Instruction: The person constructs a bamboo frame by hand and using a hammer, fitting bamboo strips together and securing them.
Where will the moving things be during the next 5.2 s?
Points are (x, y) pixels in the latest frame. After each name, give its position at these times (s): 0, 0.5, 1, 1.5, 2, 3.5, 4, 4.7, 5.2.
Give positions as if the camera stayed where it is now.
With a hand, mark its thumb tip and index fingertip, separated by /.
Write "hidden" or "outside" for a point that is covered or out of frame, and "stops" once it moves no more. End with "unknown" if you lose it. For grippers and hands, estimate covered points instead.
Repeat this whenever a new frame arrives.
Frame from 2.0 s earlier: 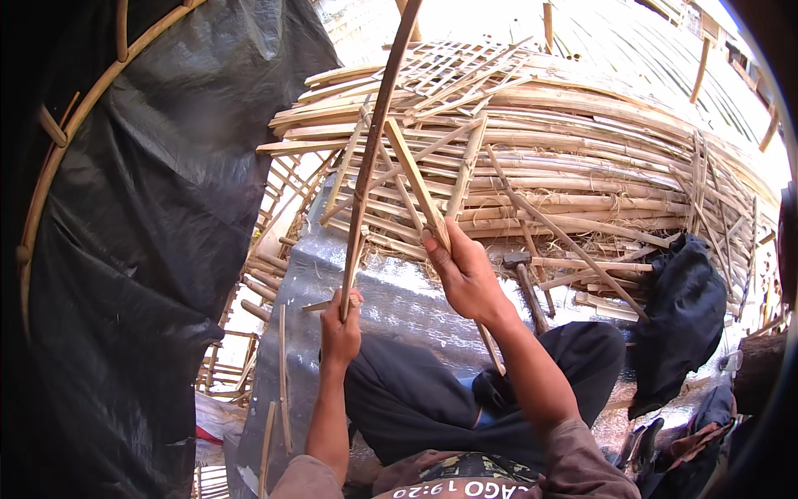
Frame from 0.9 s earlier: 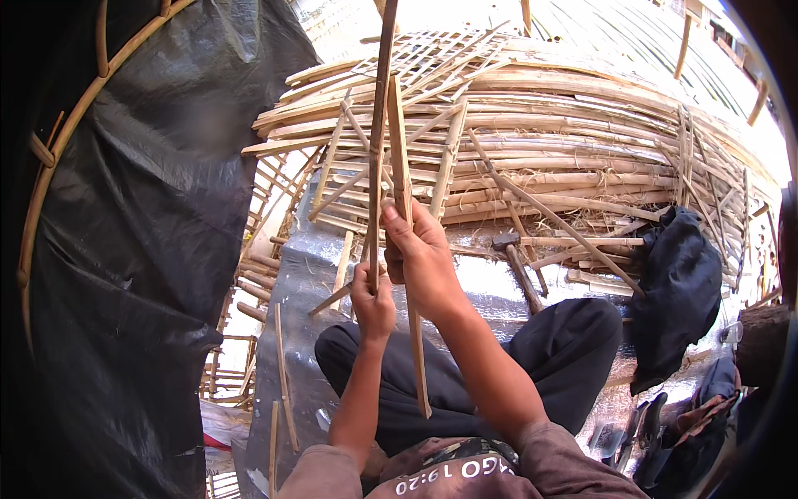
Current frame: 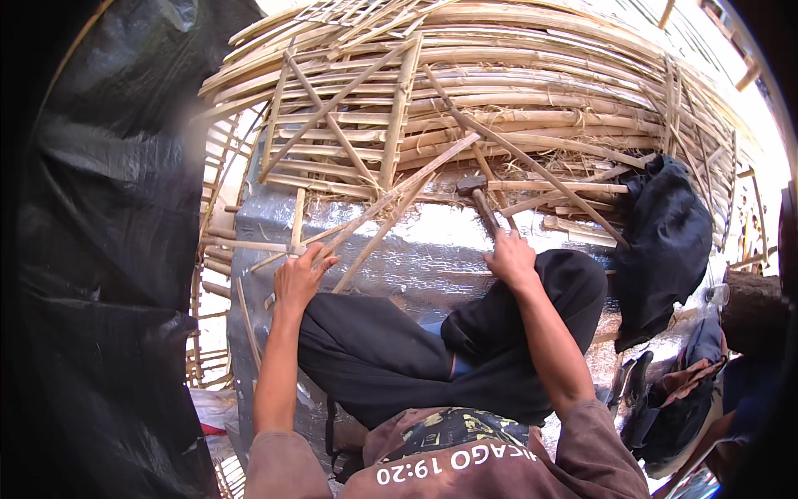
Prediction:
long bamboo frame piece with thin cross strips: (380, 206) (333, 222) (332, 240) (313, 242) (337, 252) (354, 205) (340, 193) (333, 191) (313, 195)
hammer with wooden handle: (485, 210) (488, 207) (483, 162) (604, 164) (601, 127) (452, 213) (406, 188) (413, 195) (413, 195)
left hand: (337, 260)/(320, 250) (308, 261)/(295, 253) (310, 261)/(305, 256) (271, 278)/(268, 267) (304, 294)/(290, 280) (344, 231)/(339, 218) (331, 223)/(323, 214) (318, 222)/(307, 214) (300, 239)/(291, 231)
right hand: (484, 254)/(502, 237) (494, 239)/(501, 233) (497, 200)/(496, 202) (617, 330)/(591, 276) (620, 194)/(600, 179) (462, 264)/(459, 249) (413, 228)/(424, 218) (568, 244)/(587, 218) (519, 228)/(540, 181)

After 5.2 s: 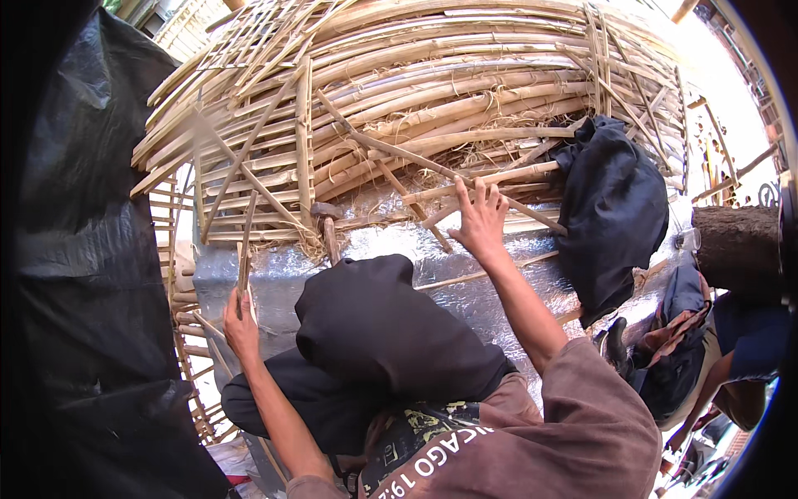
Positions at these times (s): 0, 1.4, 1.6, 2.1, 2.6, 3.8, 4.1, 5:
long bamboo frame piece with thin cross strips: (246, 249) (242, 246) (244, 244) (211, 227) (255, 247) (307, 264) (296, 264) (287, 269)
hammer with wooden handle: (329, 235) (329, 235) (329, 235) (329, 235) (334, 239) (319, 237) (308, 222) (315, 231)
left hand: (244, 295)/(236, 288) (243, 292)/(234, 284) (243, 290)/(235, 283) (200, 263)/(193, 253) (246, 275)/(236, 271) (310, 270)/(299, 273) (301, 269)/(287, 278) (293, 277)/(283, 279)
right hand: (450, 229)/(461, 177) (480, 245)/(483, 238) (491, 200)/(488, 192) (447, 166)/(449, 156) (335, 282)/(356, 258) (351, 258)/(361, 245) (340, 244)/(349, 231) (349, 250)/(351, 232)

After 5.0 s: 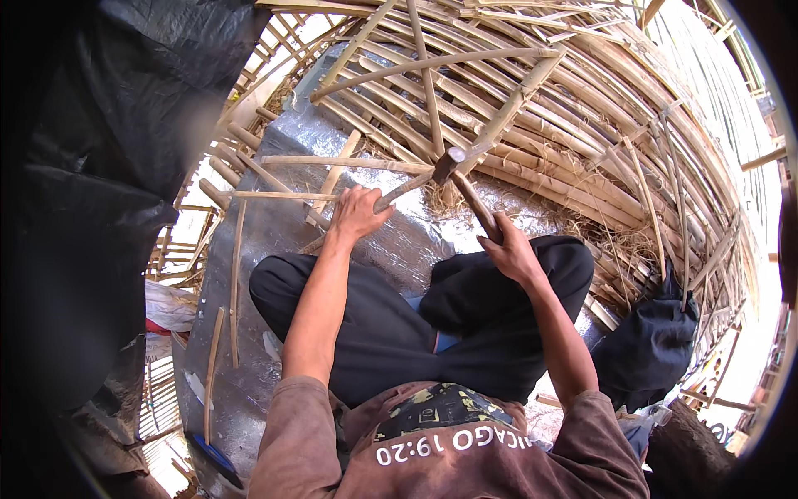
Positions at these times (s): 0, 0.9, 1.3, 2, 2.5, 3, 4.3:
long bamboo frame piece with thin cross strips: (389, 197) (403, 193) (403, 190) (413, 180) (403, 170) (402, 176) (411, 174)
hammer with wooden handle: (473, 200) (480, 139) (483, 166) (525, 113) (498, 169) (521, 168) (510, 166)
left hand: (389, 209)/(376, 202) (388, 210)/(380, 207) (389, 212)/(382, 213) (388, 198)/(383, 201) (382, 194)/(375, 196) (384, 199)/(375, 199) (385, 201)/(375, 205)
right hand: (480, 237)/(490, 223) (503, 189)/(514, 186) (514, 192)/(514, 182) (531, 172)/(540, 166) (505, 199)/(513, 195) (509, 190)/(521, 194) (508, 199)/(515, 184)

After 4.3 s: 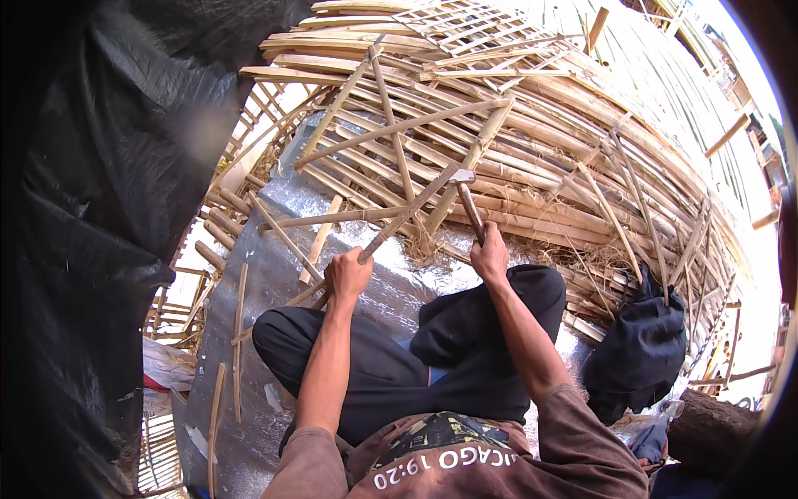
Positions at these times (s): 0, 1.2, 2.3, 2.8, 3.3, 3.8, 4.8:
long bamboo frame piece with thin cross strips: (389, 230) (393, 235) (392, 228) (385, 214) (387, 218) (380, 205) (383, 188)
hammer with wooden handle: (471, 210) (464, 236) stops
left hand: (369, 256)/(360, 261) (373, 259)/(365, 262) (366, 256)/(359, 260) (348, 241)/(337, 248) (341, 244)/(326, 252) (318, 240)/(300, 253) (313, 225)/(296, 236)
right hand: (479, 240)/(484, 226) (426, 239)/(435, 210) (385, 214)/(391, 204) (365, 209)/(374, 203) (365, 203)/(369, 216) (353, 198)/(354, 216) (341, 196)/(344, 199)

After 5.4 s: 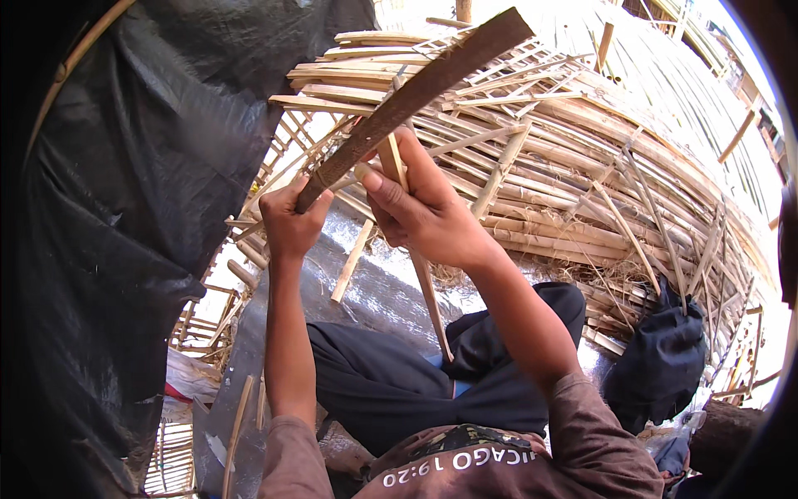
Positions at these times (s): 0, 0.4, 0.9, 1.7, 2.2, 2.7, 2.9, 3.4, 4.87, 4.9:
long bamboo frame piece with thin cross strips: (387, 119) (356, 104) (363, 111) (365, 114) (316, 104) (338, 97) (293, 69) (412, 163) (450, 289) (449, 289)
flat pale bamboo strip: (411, 237) (402, 243) (417, 258) (423, 267) (384, 228) (411, 244) (379, 174) (533, 225) (489, 292) (488, 292)
left hand: (325, 187)/(315, 197) (311, 194)/(304, 204) (310, 198)/(308, 211) (326, 213)/(323, 228) (304, 224)/(303, 245) (320, 202)/(316, 221) (300, 199)/(290, 220) (340, 260)/(328, 275) (390, 310)/(378, 316) (391, 310)/(378, 316)
right hand: (365, 175)/(360, 157) (346, 166)/(331, 169) (366, 148)/(370, 170) (366, 145)/(374, 190) (324, 150)/(344, 198) (340, 136)/(352, 168) (312, 130)/(343, 143) (445, 195)/(456, 184) (467, 302)/(472, 303) (467, 302)/(471, 303)

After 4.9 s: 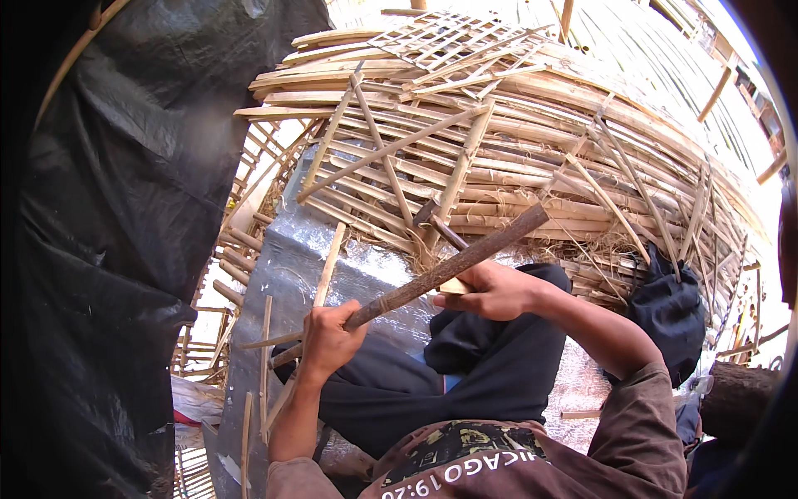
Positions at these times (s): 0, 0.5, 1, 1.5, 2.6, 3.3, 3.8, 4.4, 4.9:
long bamboo frame piece with thin cross strips: (421, 286) (427, 274) (395, 248) (400, 256) (442, 301) (438, 285) (408, 229) (404, 238) (410, 253)
flat pale bamboo strip: (459, 286) (455, 285) (542, 253) (545, 230) (537, 209) (518, 202) (524, 223) (528, 247) (514, 261)
left hand: (364, 315)/(352, 322) (362, 319)/(348, 327) (356, 323)/(340, 327) (361, 320)/(336, 327) (375, 350)/(368, 342) (368, 326)/(354, 320) (346, 265)/(332, 278) (350, 270)/(337, 271) (365, 288)/(351, 287)
right hand: (436, 300)/(444, 298) (426, 294)/(439, 298) (467, 272)/(474, 258) (470, 247)/(479, 239) (506, 182)/(535, 212) (486, 184)/(514, 199) (486, 211)/(519, 222) (503, 247)/(515, 247) (494, 267)/(509, 263)

